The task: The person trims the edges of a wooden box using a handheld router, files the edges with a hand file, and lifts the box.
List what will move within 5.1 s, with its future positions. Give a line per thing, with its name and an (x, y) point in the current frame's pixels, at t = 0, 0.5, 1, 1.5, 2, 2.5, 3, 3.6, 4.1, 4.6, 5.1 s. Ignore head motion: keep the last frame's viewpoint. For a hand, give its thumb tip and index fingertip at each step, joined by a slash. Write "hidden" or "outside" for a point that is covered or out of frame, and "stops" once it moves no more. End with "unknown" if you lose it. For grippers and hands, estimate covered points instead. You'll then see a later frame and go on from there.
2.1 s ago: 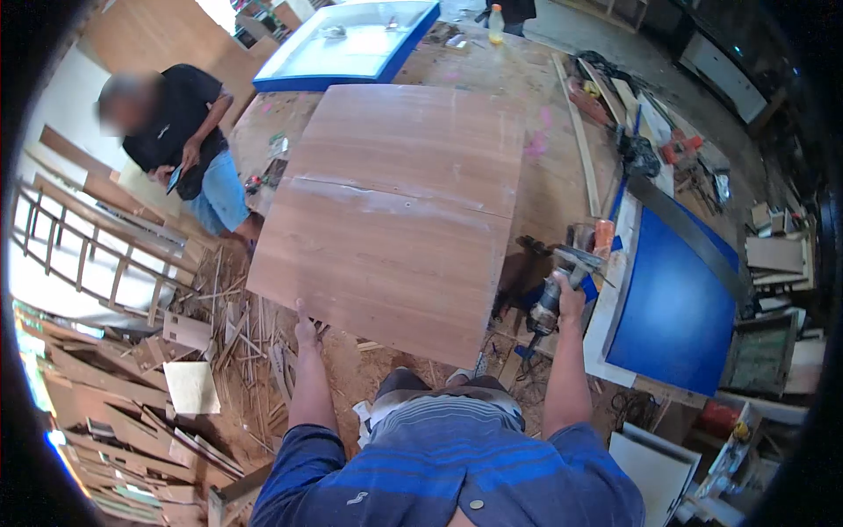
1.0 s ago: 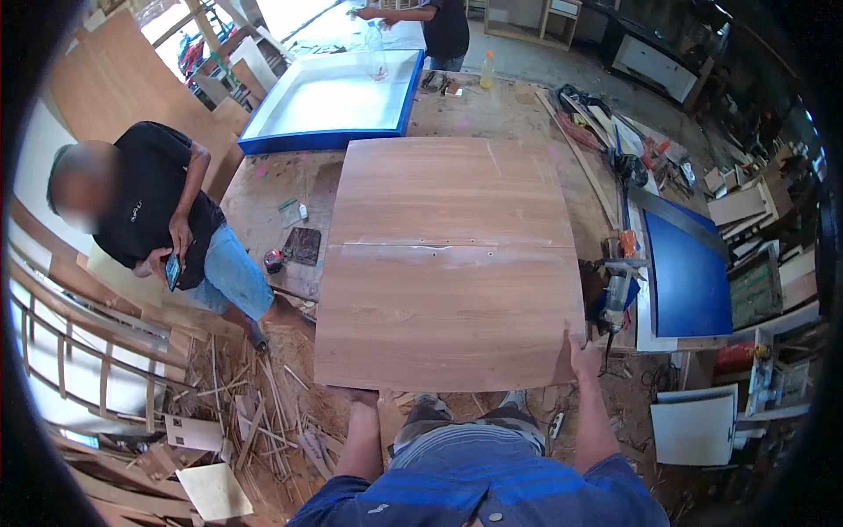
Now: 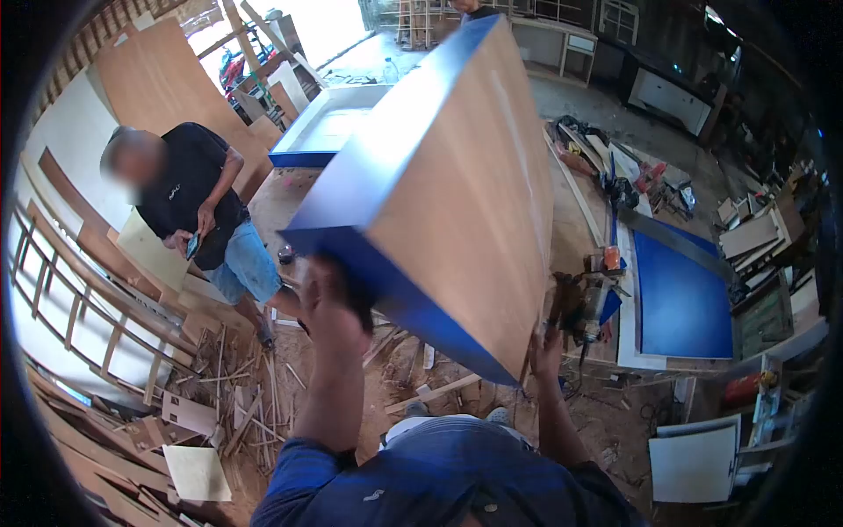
shallow wooden box with blue sides and white interior: (441, 211) (646, 267) (608, 231) (616, 228) (614, 234) (609, 242) (536, 253) (392, 244) (499, 243) (506, 272) (510, 315)
left hand: (306, 259)/(334, 231) (576, 323)/(569, 303) (511, 362)/(510, 361) (505, 360)/(500, 366) (515, 355)/(506, 361) (517, 349)/(507, 357) (471, 365)/(466, 366) (382, 354)/(385, 356) (372, 354)/(375, 355) (363, 348)/(355, 349) (350, 346)/(338, 344)
right hand: (537, 332)/(552, 326) (690, 332)/(699, 250) (745, 349)/(714, 282) (640, 198)/(623, 186) (666, 283)/(686, 254) (663, 311)/(687, 272) (337, 458)/(518, 377) (137, 362)/(226, 319) (156, 296)/(237, 257) (640, 254)/(623, 261) (603, 345)/(601, 337)

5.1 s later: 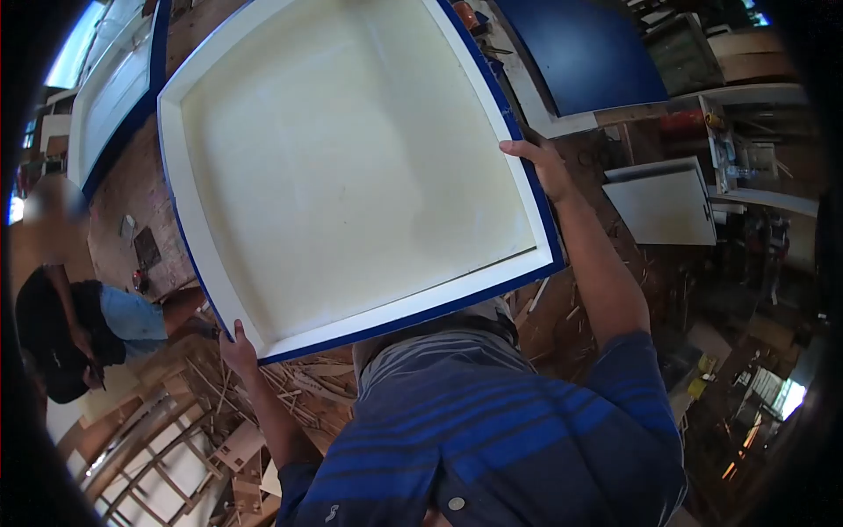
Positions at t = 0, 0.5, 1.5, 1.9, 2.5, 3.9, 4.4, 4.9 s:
shallow wooden box with blue sides and white interior: (349, 165) (342, 153) (297, 169) (283, 178) (279, 175) (277, 182) (271, 187) (271, 187)
handheld trim router with edge guide: hidden hidden (454, 78) (454, 78) (454, 78) (474, 77) (572, 192) (553, 331)
left hand: (236, 321)/(230, 326) (224, 297)/(217, 301) (165, 263)/(163, 273) (165, 261)/(163, 270) (235, 284)/(223, 270) (429, 292)/(416, 283) (546, 275)/(511, 214) (495, 358)/(504, 315)
right hand: (506, 146)/(497, 130) (499, 152)/(495, 118) (442, 172)/(443, 137) (418, 189)/(422, 169) (433, 219)/(445, 216) (457, 98)/(466, 94) (599, 172)/(538, 154) (607, 279)/(562, 263)

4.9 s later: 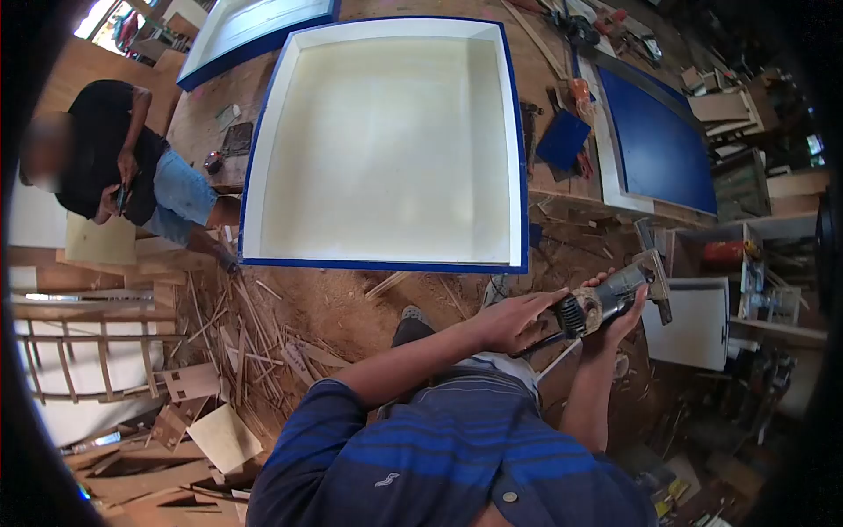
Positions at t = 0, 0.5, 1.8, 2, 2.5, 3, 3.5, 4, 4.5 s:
shallow wooden box with blue sides and white interior: (385, 148) (385, 148) (403, 150) (403, 151) (402, 149) (405, 148) (406, 151) (405, 148) (400, 146)
handheld trim router with edge guide: (606, 298) (609, 324) (586, 281) (554, 290) (531, 291) (520, 293) (526, 291) (531, 292) (536, 295)
left hand: (542, 330)/(565, 287) (553, 337)/(570, 310) (479, 277)/(471, 257) (477, 276)/(468, 267) stops
right hand: (646, 287)/(614, 269) (644, 311)/(611, 294) (563, 284)/(566, 278) (532, 302)/(539, 295) (509, 303)/(522, 297) (498, 300)/(518, 298) (503, 297)/(520, 296) (508, 298)/(521, 299) (509, 302)/(527, 308)

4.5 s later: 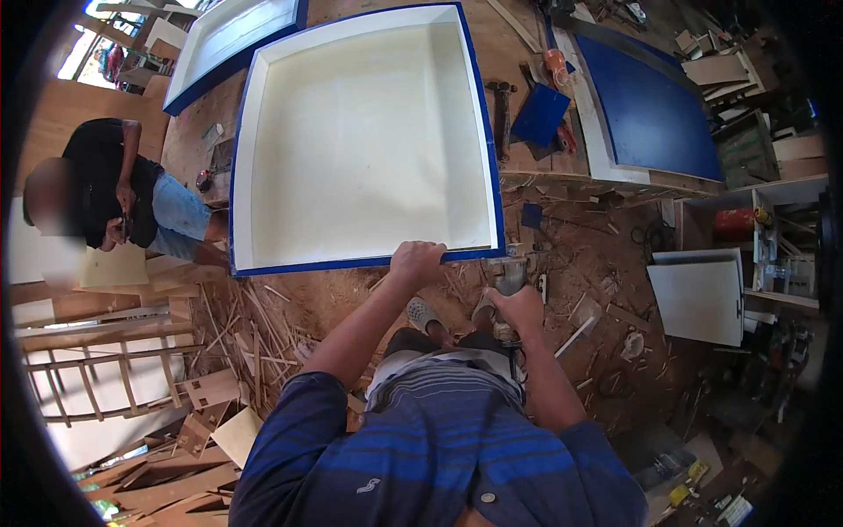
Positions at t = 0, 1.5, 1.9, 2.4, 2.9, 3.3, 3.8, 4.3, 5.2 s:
shallow wooden box with blue sides and white interior: (366, 145) (394, 148) (394, 148) (386, 148) (378, 149) (374, 148) (362, 147) stops
handheld trim router with edge guide: (511, 283) (577, 298) (546, 288) (511, 276) (508, 280) (510, 284) (530, 296) (544, 281) (522, 284)
left hand: (452, 266)/(438, 256) (496, 291)/(500, 272) (496, 305)/(492, 289) (452, 265)/(442, 253) (452, 265)/(439, 255) (450, 265)/(437, 253) (452, 265)/(451, 241) (537, 335)/(537, 275) (510, 280)/(525, 287)
right hand: (486, 292)/(509, 296) (560, 308)/(572, 314) (529, 299)/(546, 299) (494, 287)/(519, 281) (489, 291)/(506, 295) (488, 293)/(511, 294) (504, 295)/(520, 301) (558, 289)/(563, 285) (523, 260)/(503, 250)

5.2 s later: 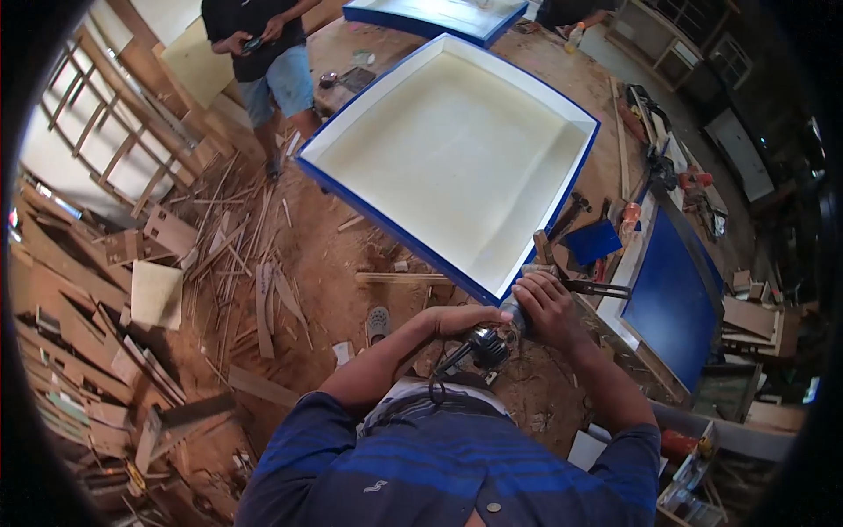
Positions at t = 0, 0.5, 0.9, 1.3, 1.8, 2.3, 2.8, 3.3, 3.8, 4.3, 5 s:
shallow wooden box with blue sides and white interior: (454, 158) (453, 172) (453, 175) (450, 175) (454, 178) (453, 174) (452, 162) (446, 159) (449, 152) (448, 152) (443, 141)
handheld trim router with edge guide: (511, 323) (493, 354) (477, 363) (471, 352) (463, 348) (441, 330) (423, 315) (392, 289) (372, 267) (359, 251) (310, 205)
left hand: (506, 312)/(508, 331) (460, 276)/(443, 268) (449, 274)/(447, 270) (446, 273)/(446, 271) (449, 273)/(447, 273) (429, 260)/(444, 266) (373, 219)/(385, 219) (374, 216)/(386, 220) (307, 155)/(313, 154) (302, 147)/(306, 143) (302, 149)/(308, 145)
right hand: (525, 306)/(518, 287) (499, 341)/(493, 329) (479, 352)/(472, 340) (472, 342)/(466, 331) (467, 337)/(461, 325) (442, 318)/(439, 309) (427, 300)/(419, 288) (397, 273)/(391, 264) (378, 251)/(370, 242) (362, 237)/(360, 230) (313, 192)/(310, 188)

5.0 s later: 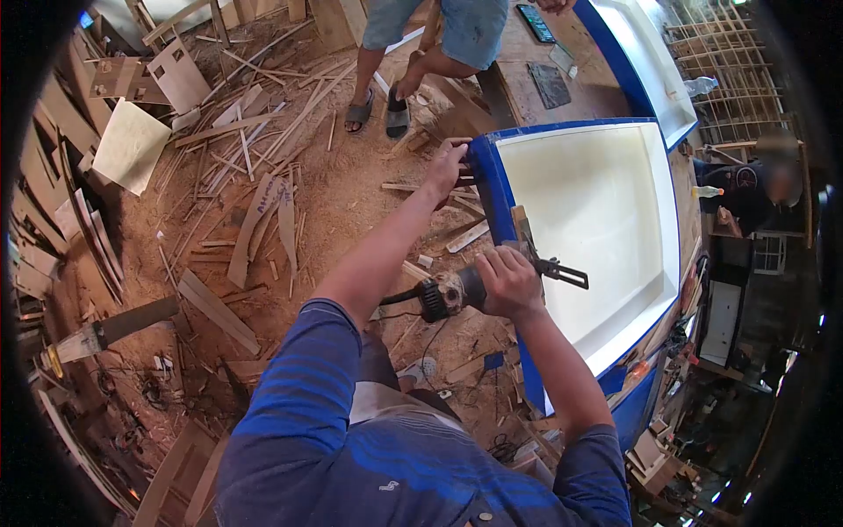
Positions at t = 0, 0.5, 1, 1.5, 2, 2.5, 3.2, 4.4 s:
shallow wooden box with blue sides and white interior: (586, 237) (585, 233) (600, 225) (600, 200) (598, 195) (608, 185) (605, 238) (604, 273)
handheld trim router with edge guide: (472, 287) (449, 228) (443, 195) (431, 153) (426, 113) (554, 291) (533, 431) (504, 489)
left hand: (463, 144)/(470, 142) (464, 139)/(473, 142) (462, 137)/(471, 146) (456, 133)/(471, 146) (445, 119)/(455, 131) (498, 139)/(491, 129) (528, 226)/(505, 185) (538, 381)/(520, 368)
right hand: (482, 270)/(482, 261) (465, 216)/(463, 201) (458, 188)/(456, 172) (444, 143)/(445, 128) (440, 114)/(441, 94) (553, 288)/(582, 279) (524, 423)/(547, 430) (495, 483)/(514, 491)

